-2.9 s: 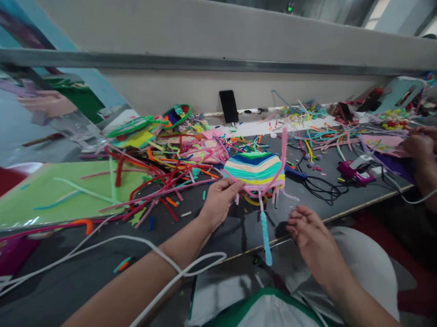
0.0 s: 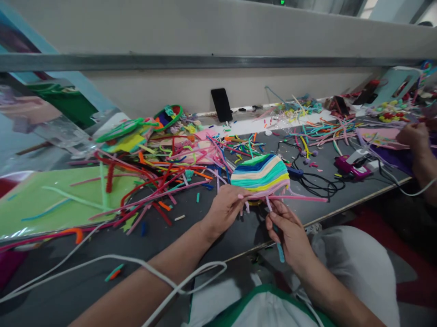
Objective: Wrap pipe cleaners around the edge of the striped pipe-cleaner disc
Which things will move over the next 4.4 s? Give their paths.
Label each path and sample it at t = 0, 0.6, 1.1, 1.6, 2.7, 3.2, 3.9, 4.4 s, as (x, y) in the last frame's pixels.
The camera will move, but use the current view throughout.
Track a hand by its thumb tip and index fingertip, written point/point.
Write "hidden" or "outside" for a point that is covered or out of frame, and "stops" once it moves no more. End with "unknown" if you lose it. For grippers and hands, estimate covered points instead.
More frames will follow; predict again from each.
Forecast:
striped pipe-cleaner disc with blue handle: (260, 175) (255, 183) (252, 197) (253, 199) (251, 183) (250, 186) (251, 185) (245, 187)
long pink pipe cleaner: (268, 197) (257, 203) (264, 199) (267, 201) (259, 196) (257, 200) (258, 199) (250, 200)
left hand: (246, 201)/(253, 196) (247, 187)/(254, 186) (285, 177)/(286, 176) (293, 179)/(289, 184) (241, 162)/(235, 164) (244, 169)/(242, 171) (239, 166)/(235, 168) (235, 165)/(233, 167)
right hand: (271, 212)/(269, 203) (259, 219)/(255, 205) (263, 223)/(258, 211) (263, 221)/(257, 209) (269, 218)/(263, 200) (266, 219)/(260, 203) (268, 218)/(262, 200) (264, 221)/(256, 202)

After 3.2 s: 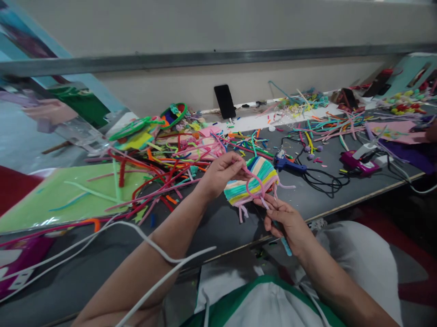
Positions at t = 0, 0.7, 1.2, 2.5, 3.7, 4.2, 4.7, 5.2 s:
striped pipe-cleaner disc with blue handle: (251, 181) (253, 180) (247, 182) (289, 159) (263, 174) (236, 221) (241, 225) (243, 225)
long pink pipe cleaner: (258, 193) (259, 193) (251, 194) (289, 175) (260, 200) (240, 261) (239, 268) (242, 242)
left hand: (245, 164)/(243, 166) (240, 160)/(236, 163) (236, 160)/(234, 162) (273, 192)/(275, 181) unknown
right hand: (267, 212)/(261, 197) (269, 212)/(264, 194) (265, 214)/(258, 196) (294, 198)/(292, 180) (267, 230)/(268, 199) (275, 278)/(262, 265) (250, 270)/(237, 267) (244, 237)/(248, 244)

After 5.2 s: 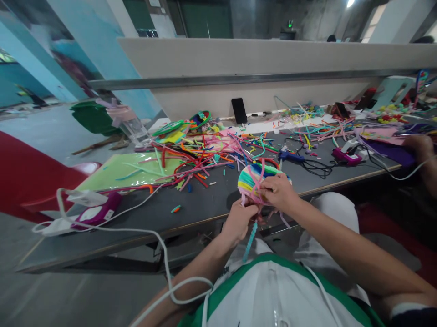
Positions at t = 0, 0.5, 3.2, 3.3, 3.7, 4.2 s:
striped pipe-cleaner disc with blue handle: (257, 182) (257, 180) (250, 172) (249, 172) (251, 173) (254, 176)
long pink pipe cleaner: (257, 193) (254, 191) (255, 176) (256, 174) (255, 181) (260, 183)
left hand: (263, 207)/(259, 204) (261, 205)/(259, 202) (251, 188)/(251, 189) (251, 188)/(250, 189) (248, 184)/(246, 189) (252, 204)/(249, 199)
right hand: (258, 190)/(260, 196) (262, 195)/(261, 198) (261, 181)/(264, 183) (262, 178)/(266, 181) (274, 193)/(278, 204) (266, 209)/(262, 213)

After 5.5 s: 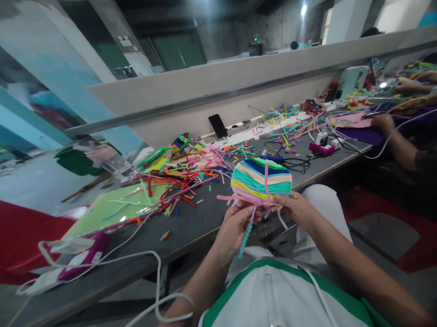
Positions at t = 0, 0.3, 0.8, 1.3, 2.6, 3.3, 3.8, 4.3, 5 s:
striped pipe-cleaner disc with blue handle: (262, 181) (258, 184) (256, 188) (248, 188) (236, 187) (235, 191) (230, 197) (229, 195) (233, 195)
long pink pipe cleaner: (257, 203) (254, 207) (252, 210) (245, 209) (242, 208) (240, 209) (234, 215) stops
left hand: (255, 207)/(254, 205) (255, 209)/(255, 210) (255, 211)/(254, 213) (251, 209)/(249, 212) (241, 208)/(239, 211) (242, 209)/(239, 212) (238, 215)/(234, 220) (236, 215)/(232, 215) (238, 215)/(236, 218)
right hand: (276, 197)/(268, 197) (272, 201)/(265, 198) (270, 206)/(264, 203) (271, 201)/(263, 202) (261, 207)/(263, 209) (259, 205)/(261, 206) (254, 211)/(256, 212) (253, 215)/(255, 211) (249, 220)/(248, 218)

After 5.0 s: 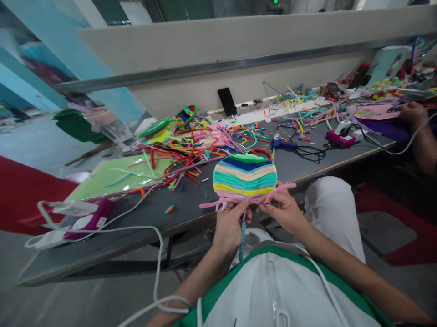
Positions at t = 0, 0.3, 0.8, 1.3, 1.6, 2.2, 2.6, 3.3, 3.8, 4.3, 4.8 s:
long pink pipe cleaner: (248, 200) (252, 200) (252, 201) (251, 200) (250, 200) (250, 199) (257, 194) (248, 200) (253, 197) (247, 197) (246, 195)
left hand: (250, 198)/(246, 201) (250, 199)/(247, 201) (251, 200)/(247, 203) (250, 199)/(245, 203) (250, 199)/(244, 202) (248, 199)/(245, 200) (229, 193)/(245, 196) (249, 202)/(254, 201) (242, 199)/(253, 197) (246, 202)/(254, 199) (232, 236)/(234, 236)
right hand: (262, 205)/(260, 203) (263, 203)/(265, 204) (268, 201)/(269, 203) (270, 198)/(275, 202) (270, 199)/(275, 202) (270, 196)/(275, 199) (271, 193)/(277, 196) (264, 196)/(269, 199) (267, 195)/(272, 197) (262, 195)/(267, 198) (261, 184)/(266, 185)

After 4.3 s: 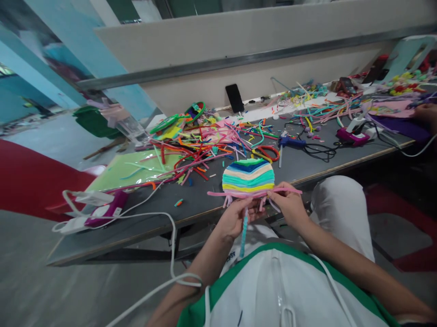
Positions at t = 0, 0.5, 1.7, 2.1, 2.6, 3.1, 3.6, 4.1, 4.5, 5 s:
striped pipe-cleaner disc with blue handle: (249, 178) (249, 173) (214, 214) (211, 212) (212, 209) (216, 208) (218, 208) (223, 203) (226, 205) (235, 205)
long pink pipe cleaner: (254, 193) (253, 191) (238, 214) (235, 213) (233, 216) (236, 216) (238, 216) (243, 213) (247, 211) (253, 213)
left hand: (253, 198)/(261, 195) (239, 231)/(242, 231) (249, 188)/(242, 180) (243, 189)/(240, 185) (241, 188)/(235, 185) (240, 187)/(239, 185) (239, 187)/(239, 185) (240, 184)/(234, 187) (244, 186)/(244, 187) (248, 187)/(249, 188)
right hand: (269, 192)/(274, 195) (268, 181)/(274, 182) (254, 187)/(250, 175) (248, 184)/(250, 174) (231, 171)/(240, 169) (233, 169)/(244, 167) (243, 164)/(251, 163) (249, 164)/(257, 165) (258, 170)/(262, 172) (254, 191)/(258, 188)

